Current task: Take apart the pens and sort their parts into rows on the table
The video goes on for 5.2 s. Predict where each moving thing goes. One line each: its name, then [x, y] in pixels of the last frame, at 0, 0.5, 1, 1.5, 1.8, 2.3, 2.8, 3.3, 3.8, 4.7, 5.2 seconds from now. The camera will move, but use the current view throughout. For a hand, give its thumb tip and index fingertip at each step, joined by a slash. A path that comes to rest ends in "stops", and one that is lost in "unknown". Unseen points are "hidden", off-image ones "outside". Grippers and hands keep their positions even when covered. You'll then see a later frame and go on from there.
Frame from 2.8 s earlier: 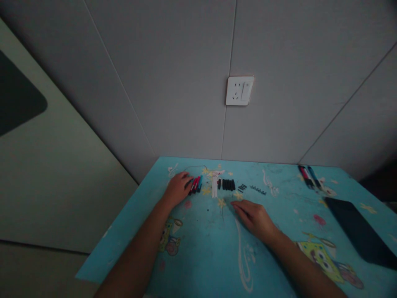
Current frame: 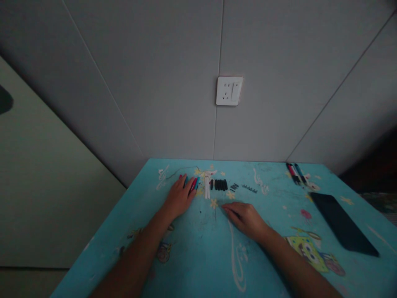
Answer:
pink pen: [292, 173] [292, 173] [292, 173] [292, 173] [292, 173] [292, 173] [290, 161] [218, 211] [218, 210] [216, 207] [215, 207]
left hand: [195, 191]/[195, 179] [198, 193]/[199, 181] [192, 191]/[195, 180] [195, 190]/[193, 180] [195, 189]/[193, 179] [200, 193]/[205, 188] [199, 191]/[204, 182] [216, 215]/[217, 210] unknown
right hand: [227, 212]/[220, 210] [228, 212]/[221, 210] [231, 209]/[223, 206] [288, 186]/[293, 180] [289, 185]/[292, 183] [295, 183]/[298, 182] [294, 176]/[294, 174] [226, 210]/[226, 219] [225, 213]/[220, 210] [234, 204]/[228, 202] [261, 195]/[260, 193]

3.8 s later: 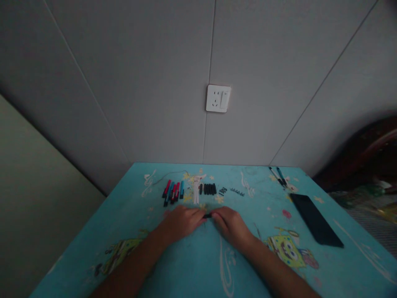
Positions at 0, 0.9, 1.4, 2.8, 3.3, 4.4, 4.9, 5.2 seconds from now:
right hand: [213, 218]/[209, 216] [222, 209]/[217, 206] [248, 198]/[247, 196] [212, 221]/[210, 215] [212, 219]/[210, 217] [214, 216]/[210, 208] [226, 204]/[223, 201] [223, 208]/[218, 205]

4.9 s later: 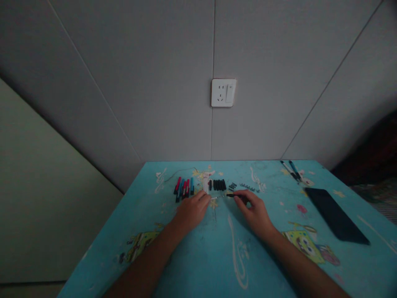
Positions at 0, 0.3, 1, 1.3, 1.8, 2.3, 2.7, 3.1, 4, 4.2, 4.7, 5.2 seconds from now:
black pen grip: [231, 195] [232, 201] [211, 184] stops
white ink refill: [214, 197] [212, 198] [203, 185] [203, 186] [212, 194] [201, 183] [203, 184] [204, 185] [219, 192] [221, 191] [198, 187] [202, 186]
left hand: [209, 202]/[212, 200] [208, 201]/[210, 199] [198, 191]/[201, 190] [200, 192]/[202, 191] [205, 199]/[211, 196] [196, 189]/[199, 186] [197, 191]/[201, 187] [199, 192]/[202, 189] [209, 201]/[210, 201] [210, 202]/[209, 206] [199, 197]/[196, 203] [202, 197]/[203, 193]
right hand: [237, 199]/[234, 196] [233, 203]/[229, 200] [215, 188]/[211, 182] [215, 190]/[211, 185] [219, 195]/[215, 190] [230, 189]/[226, 185] [243, 184]/[240, 180] [234, 188]/[231, 187] [222, 190]/[220, 196] [223, 189]/[222, 194] [221, 193]/[218, 198] [220, 194]/[219, 202]

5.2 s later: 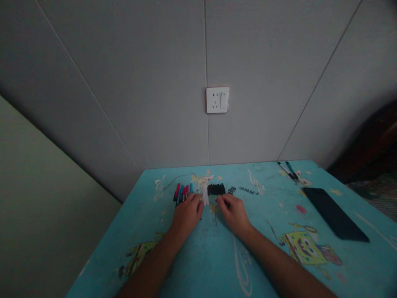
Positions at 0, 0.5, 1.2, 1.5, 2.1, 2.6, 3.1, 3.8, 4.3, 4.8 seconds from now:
pink pen: hidden hidden [202, 201] [215, 205] [219, 199] [213, 192] [195, 188] [193, 195] [194, 191] [194, 188]
left hand: [202, 202]/[203, 198] [203, 204]/[207, 199] [199, 197]/[204, 198] [218, 211]/[218, 211] [216, 209]/[219, 208] [199, 194]/[199, 195] [178, 185]/[179, 186] [194, 198]/[197, 184] [198, 198]/[201, 188] [194, 198]/[197, 191]
right hand: [219, 199]/[219, 207] [219, 199]/[218, 208] [211, 208]/[209, 209] [220, 197]/[218, 201] [225, 194]/[226, 183] [222, 197]/[223, 194] [201, 195]/[197, 191] [196, 197]/[193, 194] [252, 184]/[250, 184] [269, 189]/[266, 188]

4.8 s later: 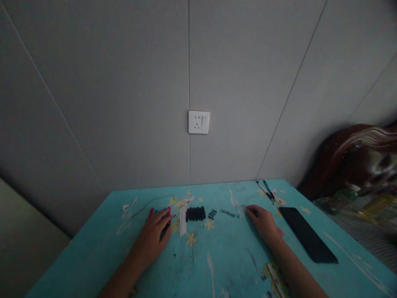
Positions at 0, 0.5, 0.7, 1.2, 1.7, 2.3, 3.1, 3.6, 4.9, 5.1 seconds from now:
white pen with black grip: [265, 191] [265, 191] [265, 191] [263, 190] [246, 180] [196, 243] stops
left hand: [170, 227]/[174, 217] [170, 227]/[174, 217] [171, 228]/[174, 218] [175, 228]/[177, 219] [177, 228]/[181, 213] [194, 249]/[195, 244] [191, 247]/[195, 241] stops
right hand: [249, 211]/[246, 209] [247, 209]/[245, 205] [250, 207]/[248, 201] [269, 197]/[269, 198] [247, 196]/[243, 191] [204, 239]/[205, 252] [203, 243]/[200, 239] [202, 242]/[200, 241] [242, 218]/[239, 215] [240, 218]/[237, 213]

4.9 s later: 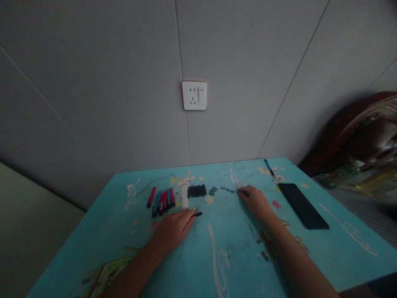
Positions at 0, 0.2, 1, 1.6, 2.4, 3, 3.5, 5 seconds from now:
white pen with black grip: [196, 214] [196, 215] [200, 219] [199, 217] [199, 217] [200, 218] [199, 217] [190, 209]
left hand: [193, 219]/[198, 213] [194, 218]/[198, 214] [199, 223]/[199, 220] [196, 220]/[195, 220] [197, 221]/[198, 218] [197, 222]/[198, 219] [197, 221]/[199, 218] [188, 212]/[191, 211]
right hand: [242, 194]/[238, 191] [240, 194]/[237, 190] [205, 219]/[208, 228] [206, 218]/[202, 214] [206, 218]/[204, 212] [206, 219]/[203, 209] [205, 220]/[201, 216] [224, 199]/[220, 196]

